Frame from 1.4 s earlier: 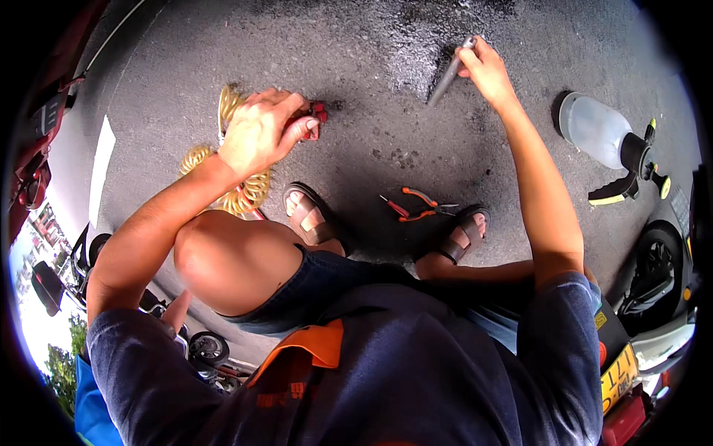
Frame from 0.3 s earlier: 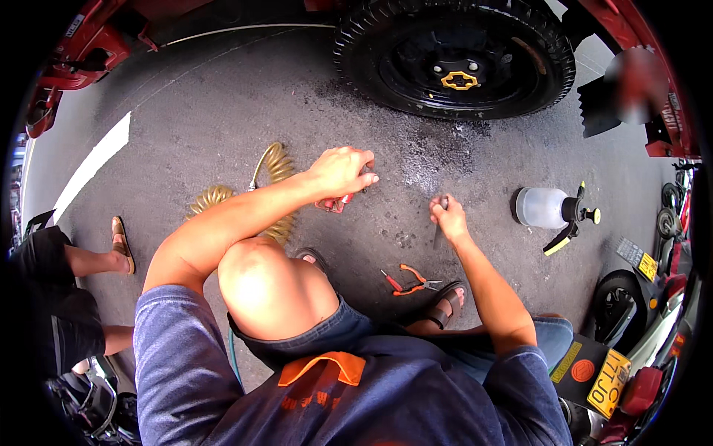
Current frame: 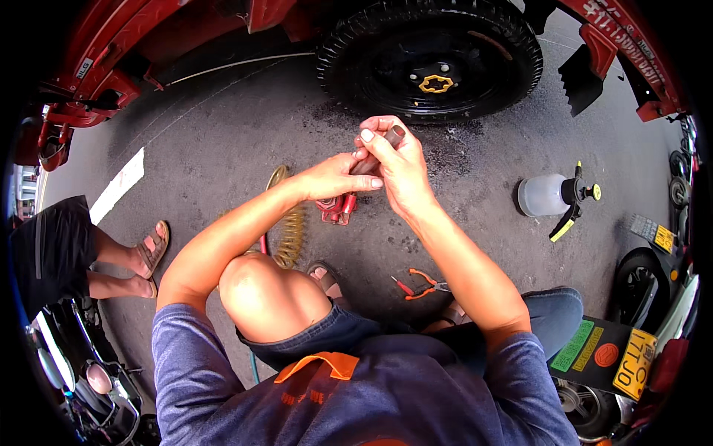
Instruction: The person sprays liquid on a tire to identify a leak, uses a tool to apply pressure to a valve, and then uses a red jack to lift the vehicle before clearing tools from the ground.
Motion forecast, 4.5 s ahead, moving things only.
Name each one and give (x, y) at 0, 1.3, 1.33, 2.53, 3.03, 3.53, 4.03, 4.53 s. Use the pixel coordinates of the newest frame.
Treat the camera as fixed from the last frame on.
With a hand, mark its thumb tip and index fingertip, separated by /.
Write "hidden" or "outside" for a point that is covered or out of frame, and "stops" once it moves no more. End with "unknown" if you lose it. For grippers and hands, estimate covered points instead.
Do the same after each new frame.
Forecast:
silver metal jack handle tube: (379, 151) (433, 300) (430, 299) (439, 301) (442, 286) (448, 291) (444, 255) (429, 257)
left hand: (382, 186)/(379, 171) (386, 308)/(409, 260) (384, 308)/(407, 259) (395, 304)/(404, 265) (396, 300)/(414, 253) (400, 305)/(427, 255) (402, 276)/(424, 234) (408, 273)/(406, 248)
right hand: (367, 134)/(367, 129) (429, 109)/(432, 107) (429, 108)/(432, 106) (426, 99)/(426, 111) (422, 102)/(420, 114) (422, 102)/(422, 115) (420, 101)/(421, 111) (425, 100)/(426, 107)

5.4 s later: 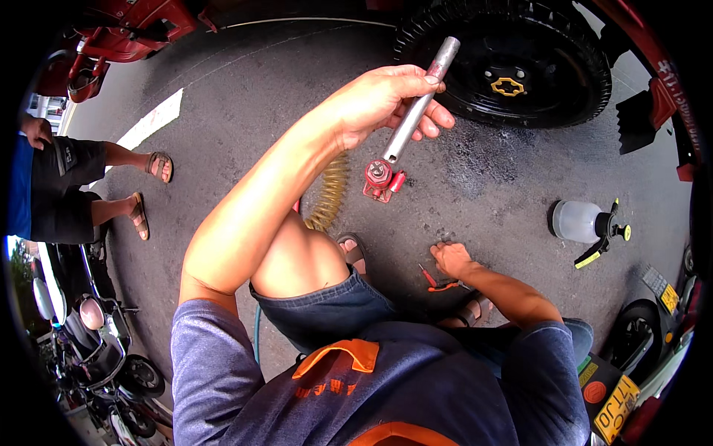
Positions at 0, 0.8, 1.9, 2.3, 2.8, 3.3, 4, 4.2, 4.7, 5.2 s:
silver metal jack handle tube: (421, 100) (421, 122) (409, 139) (418, 154) (459, 180) (454, 181) (456, 187) (458, 189) (466, 194) (460, 189)
orange-handled needle-nose pliers: (448, 285) (444, 246) (479, 199) (479, 199) (479, 199) (479, 199) (460, 198) (463, 199) (471, 203) (467, 204)
small red-handled valve screwdriver: (428, 277) (428, 277) (457, 116) hidden hidden hidden hidden hidden hidden hidden
left hand: (436, 79)/(440, 92) (418, 139)/(411, 131) (401, 145)/(403, 131) (414, 121)/(412, 105) (393, 166)/(389, 155) (388, 171)/(389, 158) (368, 170)/(353, 150) (364, 165)/(366, 150) (369, 168)/(360, 150) (369, 169)/(356, 150)
right hand: (436, 262)/(437, 250) (452, 246)/(460, 239) (445, 121)/(443, 97) (427, 143)/(426, 155) (460, 191)/(468, 185) (448, 196)/(462, 184) (469, 195)/(464, 184) (471, 196)/(466, 185) (473, 209)/(475, 196) (461, 201)/(469, 195)

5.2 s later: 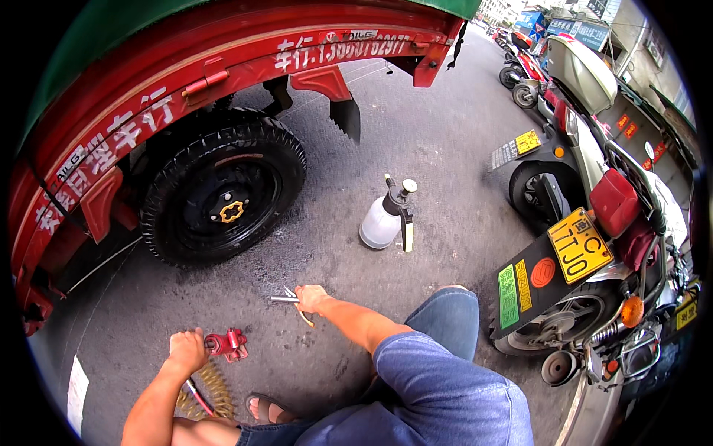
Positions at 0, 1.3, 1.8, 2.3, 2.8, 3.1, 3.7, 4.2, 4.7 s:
silver metal jack handle tube: (290, 299) (285, 299) (284, 300) (283, 300) (281, 304) (262, 287) (410, 156) (418, 177) (418, 198)
orange-handled needle-nose pliers: (299, 306) (299, 309) (298, 310) (298, 310) (296, 312) (270, 297) (404, 180) (400, 187) (400, 197)
left hand: (211, 347)/(195, 340) (205, 351)/(190, 340) (211, 351)/(193, 340) (209, 350)/(195, 338) (208, 347)/(196, 339) (207, 345)/(202, 337) (213, 347)/(210, 340) (210, 350)/(211, 353) (218, 362)/(218, 366)
right hand: (297, 306)/(300, 296) (295, 305)/(297, 296) (295, 304)/(296, 298) (293, 304)/(294, 297) (290, 309)/(291, 298) (266, 297)/(272, 289) (412, 174)/(413, 174) (408, 183)/(401, 182) (408, 210)/(406, 211)

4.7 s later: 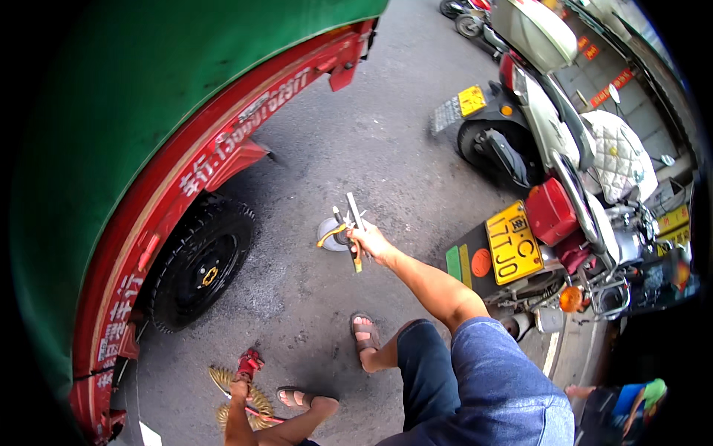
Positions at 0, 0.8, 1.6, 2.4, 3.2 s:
silver metal jack handle tube: (356, 216) (505, 417) outside (561, 440) (599, 404)
red bottle jack: (248, 365) (291, 445) (528, 385) (591, 348) (609, 333)
orange-handled needle-nose pliers: (338, 231) (490, 425) outside (561, 432) (600, 397)
white pump spray bottle: (336, 233) (485, 413) outside (543, 439) (589, 401)
left hand: (246, 375)/(246, 377) (302, 405)/(304, 419) (533, 369)/(539, 375) (593, 339)/(595, 343) (612, 325)/(613, 327)
right hand: (349, 232)/(348, 230) (496, 430)/(495, 423) outside (561, 436)/(559, 436) (600, 399)/(599, 400)

